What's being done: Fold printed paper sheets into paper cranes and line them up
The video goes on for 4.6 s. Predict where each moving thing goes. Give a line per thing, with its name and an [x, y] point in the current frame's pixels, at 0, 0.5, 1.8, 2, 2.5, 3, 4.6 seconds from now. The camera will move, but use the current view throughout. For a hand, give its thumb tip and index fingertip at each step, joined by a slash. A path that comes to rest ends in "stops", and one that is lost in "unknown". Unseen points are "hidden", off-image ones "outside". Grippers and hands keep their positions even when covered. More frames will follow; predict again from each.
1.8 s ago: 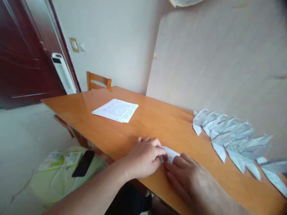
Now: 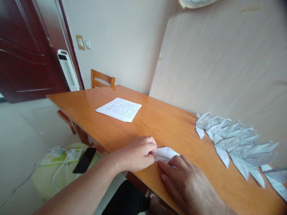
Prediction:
partly folded paper crane: [165, 154] [164, 154] [163, 154] [163, 154] [162, 154] [164, 154] [171, 157]
right hand: [166, 175]/[161, 171] [164, 177]/[159, 170] [163, 181]/[157, 165] [163, 182]/[156, 164] [160, 184]/[156, 162] [168, 179]/[160, 164] unknown

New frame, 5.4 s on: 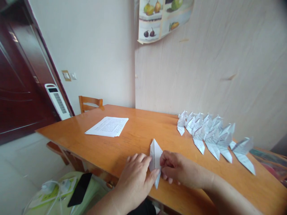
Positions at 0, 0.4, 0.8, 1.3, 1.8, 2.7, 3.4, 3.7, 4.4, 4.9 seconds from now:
partly folded paper crane: [156, 160] [161, 159] stops
left hand: [158, 170]/[155, 166] [151, 165]/[159, 161] [150, 163]/[160, 163] [156, 170]/[155, 167] [157, 168]/[155, 167] [155, 161]/[155, 165] [154, 165]/[155, 164] [153, 167]/[155, 166] [156, 161]/[155, 165] [155, 161]/[155, 161]
right hand: [167, 170]/[163, 168] [172, 153]/[167, 151] [167, 161]/[162, 165] [168, 167]/[164, 165] [167, 167]/[163, 166] [164, 159]/[165, 165] [164, 163]/[161, 166] [163, 162]/[160, 167] [165, 159]/[165, 162] [165, 160]/[166, 162]

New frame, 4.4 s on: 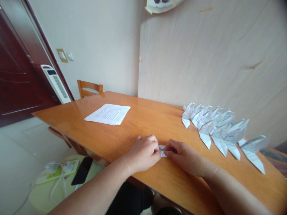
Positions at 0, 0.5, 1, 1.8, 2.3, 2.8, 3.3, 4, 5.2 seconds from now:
left hand: [158, 152]/[157, 156] [158, 152]/[157, 153] [157, 153]/[163, 149] [158, 153]/[164, 154] [157, 153]/[163, 154] [157, 153]/[161, 153] [156, 147]/[157, 152] [161, 152]/[154, 153] [149, 153]/[152, 151]
right hand: [167, 152]/[168, 155] [167, 152]/[168, 154] [167, 153]/[170, 154] [176, 155]/[181, 154] [185, 149]/[185, 150] [160, 179]/[163, 148] [159, 180]/[164, 148] stops

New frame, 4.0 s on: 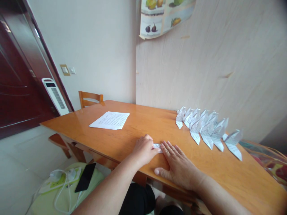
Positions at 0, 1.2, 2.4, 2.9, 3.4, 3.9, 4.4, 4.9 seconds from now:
partly folded paper crane: [157, 148] [155, 148] [154, 160] [157, 172] [154, 212] outside outside outside
left hand: [159, 150]/[153, 151] [148, 151]/[151, 149] [157, 173]/[158, 159] [147, 182]/[156, 173] outside/[144, 187] outside outside outside
right hand: [157, 171]/[160, 146] [157, 172]/[161, 145] [159, 182]/[160, 152] [166, 195]/[160, 206] [157, 214]/outside outside outside outside

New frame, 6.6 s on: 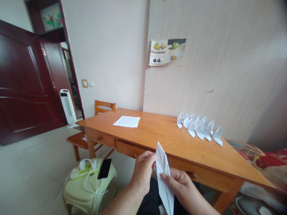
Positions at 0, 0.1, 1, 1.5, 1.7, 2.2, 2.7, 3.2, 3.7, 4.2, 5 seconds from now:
partly folded paper crane: [164, 176] [164, 176] [164, 177] [165, 178] [166, 176] [163, 171] [160, 168] [161, 168] [161, 169] [164, 168] [162, 167]
left hand: [156, 156]/[155, 164] [156, 154]/[154, 164] [169, 164]/[170, 166] [159, 151]/[164, 153] [168, 164]/[171, 166] [166, 160]/[167, 161] [164, 156]/[164, 160] [163, 156]/[164, 159] [163, 158]/[163, 163] [162, 158]/[163, 164] [160, 158]/[161, 162]
right hand: [163, 176]/[165, 188] [164, 176]/[165, 188] [163, 175]/[163, 186] [164, 175]/[165, 188] [165, 172]/[164, 183] [167, 166]/[167, 179] [166, 166]/[167, 179] [167, 169]/[167, 181] [166, 169]/[166, 179] [170, 166]/[169, 178] [171, 166]/[169, 173]

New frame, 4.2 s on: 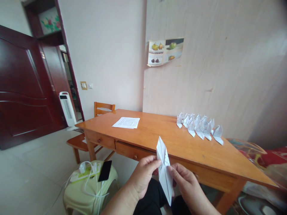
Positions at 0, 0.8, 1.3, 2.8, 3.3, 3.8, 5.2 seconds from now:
partly folded paper crane: [164, 169] [162, 168] [163, 166] [164, 163] stops
left hand: [162, 160]/[163, 165] [160, 160]/[161, 163] [163, 159]/[166, 162] [164, 163]/[165, 167] [164, 163]/[164, 168] [165, 164]/[165, 168] [162, 160]/[166, 160]
right hand: [170, 168]/[169, 179] [171, 168]/[170, 174] [171, 166]/[172, 171] [169, 165]/[171, 168] [169, 165]/[171, 169] [167, 166]/[171, 171] [170, 168]/[167, 167]

